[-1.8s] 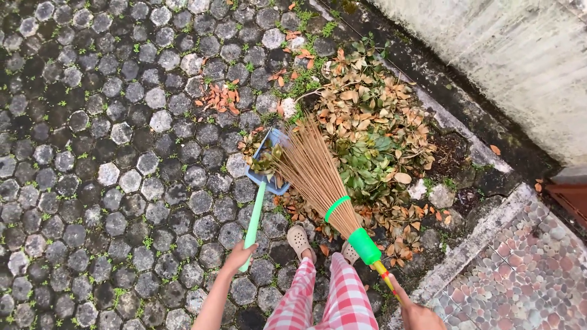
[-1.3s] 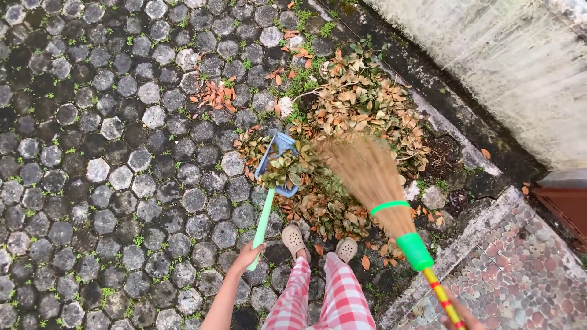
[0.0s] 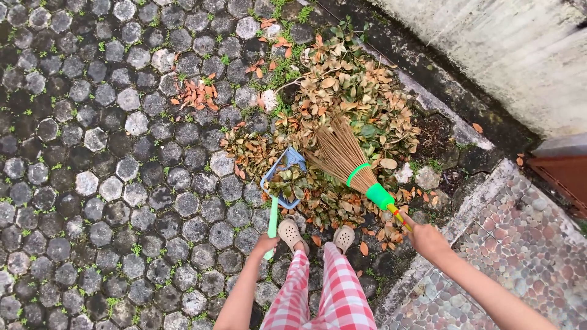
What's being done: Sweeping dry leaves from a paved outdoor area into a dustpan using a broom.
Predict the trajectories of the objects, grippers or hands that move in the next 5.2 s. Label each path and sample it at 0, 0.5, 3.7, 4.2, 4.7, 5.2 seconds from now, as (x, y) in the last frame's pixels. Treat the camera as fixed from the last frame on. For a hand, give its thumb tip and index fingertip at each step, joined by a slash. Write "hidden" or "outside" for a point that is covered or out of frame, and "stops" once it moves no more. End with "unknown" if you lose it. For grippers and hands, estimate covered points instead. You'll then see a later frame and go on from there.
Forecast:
stick broom with green collar: (360, 176) (370, 159) hidden hidden hidden (371, 146)
blue dustpan with mint green handle: (284, 182) (269, 201) hidden hidden (275, 188) (276, 178)
clump of green and brown leaves: (288, 182) (274, 201) hidden hidden (280, 187) (280, 178)
left hand: (278, 237)/(275, 240) (263, 260)/(262, 263) unknown
right hand: (406, 235)/(401, 216) (416, 229)/(416, 204) unknown

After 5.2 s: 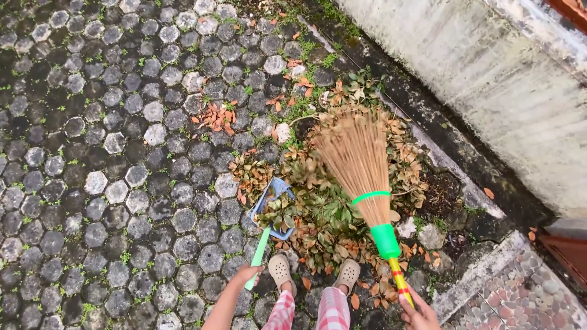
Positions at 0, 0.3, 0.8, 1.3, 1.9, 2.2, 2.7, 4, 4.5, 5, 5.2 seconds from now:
stick broom with green collar: (372, 200) (411, 185) (382, 177) (339, 202) (334, 222) (315, 240) (305, 251) (311, 198) (344, 180) (412, 173) (424, 192)
blue dustpan with mint green handle: (274, 212) (278, 210) (284, 201) (283, 182) (278, 184) (258, 195) (230, 220) (229, 221) (235, 224) (255, 212) (262, 208)
clump of green and brown leaves: (278, 213) (281, 211) (288, 201) (289, 184) (283, 189) (260, 201) (234, 218) (236, 221) (242, 222) (264, 213) (273, 208)
left hand: (264, 268)/(256, 266) (267, 270)/(264, 274) (276, 269)/(268, 262) (276, 273)/(269, 261) (266, 297)/(249, 281) (240, 323)/(231, 308) outside outside outside outside outside/(202, 323)
right hand: (401, 297)/(407, 283) (423, 289)/(433, 275) (402, 241)/(408, 224) (395, 286)/(381, 257) outside/(383, 301) outside/(367, 329) outside (336, 286)/(342, 262) (370, 301)/(379, 270) outside/(440, 312) outside

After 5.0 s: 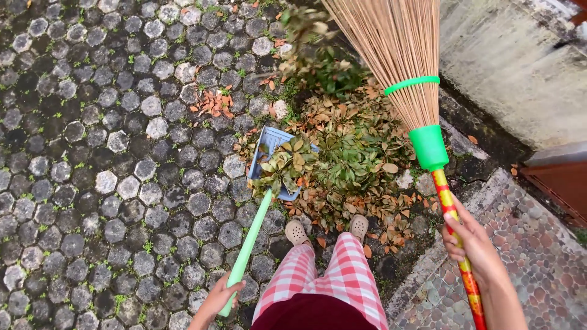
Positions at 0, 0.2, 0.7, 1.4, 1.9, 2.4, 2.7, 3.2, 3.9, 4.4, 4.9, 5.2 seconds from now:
stick broom with green collar: (413, 90) (423, 105) (440, 169) (409, 135) (377, 163) (361, 182) (362, 188) (380, 185) (345, 188) (352, 194) (353, 187) (367, 181)
blue dustpan with mint green handle: (277, 166) (283, 162) (289, 176) (301, 171) (299, 179) (299, 179) (299, 182) (297, 183) (291, 186) (286, 186) (264, 196) (265, 207)
clump of green and brown leaves: (285, 166) (292, 161) (295, 179) (305, 173) (304, 181) (304, 181) (304, 181) (304, 181) (304, 181) (295, 179) (272, 178) (270, 182)
left hand: (246, 283)/(243, 271) (249, 276)/(247, 265) (255, 270)/(253, 262) (291, 223)/(287, 229) (293, 220)/(285, 223) (297, 222)/(290, 228) (295, 223)/(290, 229) (292, 227)/(288, 231) (289, 231)/(277, 229) (274, 251)/(270, 247) (272, 270)/(264, 267) (295, 284)/(285, 281)
right hand: (447, 220)/(447, 195) (453, 233)/(452, 210) (451, 258)/(458, 241) (425, 184)/(427, 176) (408, 209)/(406, 199) (407, 229)/(400, 213) (411, 244)/(407, 226) (431, 254)/(430, 235) (390, 237)/(386, 222) (404, 261)/(402, 238) (442, 251)/(429, 222) (468, 234)/(453, 210)

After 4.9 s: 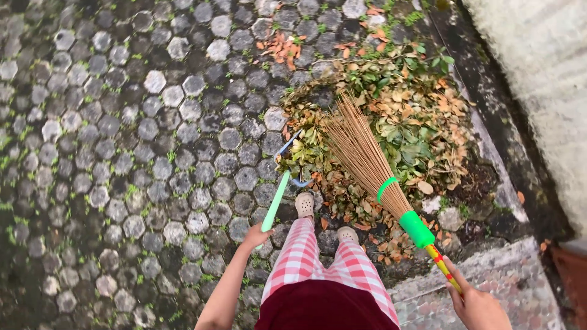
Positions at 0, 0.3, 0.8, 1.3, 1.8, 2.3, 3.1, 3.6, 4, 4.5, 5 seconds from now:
stick broom with green collar: (389, 191) (407, 191) (420, 183) (356, 238) (353, 290) (386, 277) (357, 313) outside outside (384, 294) (379, 296)
blue dustpan with mint green handle: (295, 159) (293, 170) (288, 234) (273, 295) (274, 324) (294, 313) (297, 324) outside outside outside outside
clump of green and brown leaves: (310, 147) (307, 149) (296, 208) (276, 261) (268, 293) (292, 277) (302, 288) (295, 317) (298, 310) stops
left hand: (275, 230)/(268, 223) (291, 250)/(282, 243) (325, 325)/(317, 319) outside outside outside outside outside outside outside outside
right hand: (449, 289)/(450, 257) (485, 287)/(481, 258) (508, 255)/(502, 231) (449, 273)/(433, 249) (455, 321)/(435, 295) outside/(483, 302) outside/(447, 326) outside outside outside/(474, 311) (474, 329)/(457, 304)

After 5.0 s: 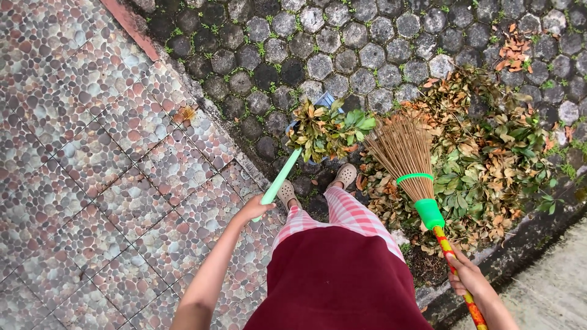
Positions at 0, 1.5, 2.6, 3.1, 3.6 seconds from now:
stick broom with green collar: (415, 182) (399, 165) (433, 254) (385, 322) outside
blue dustpan with mint green handle: (312, 128) (313, 128) (348, 165) (329, 217) (305, 283)
clump of green and brown leaves: (327, 130) (316, 124) (351, 162) (334, 216) (309, 284)
left hand: (276, 207)/(274, 199) (279, 198)/(271, 202) (274, 198)/(272, 195) (249, 234)/(247, 229) (226, 268)/(221, 264)
right hand: (449, 257)/(450, 243) (439, 260)/(443, 238) outside outside outside

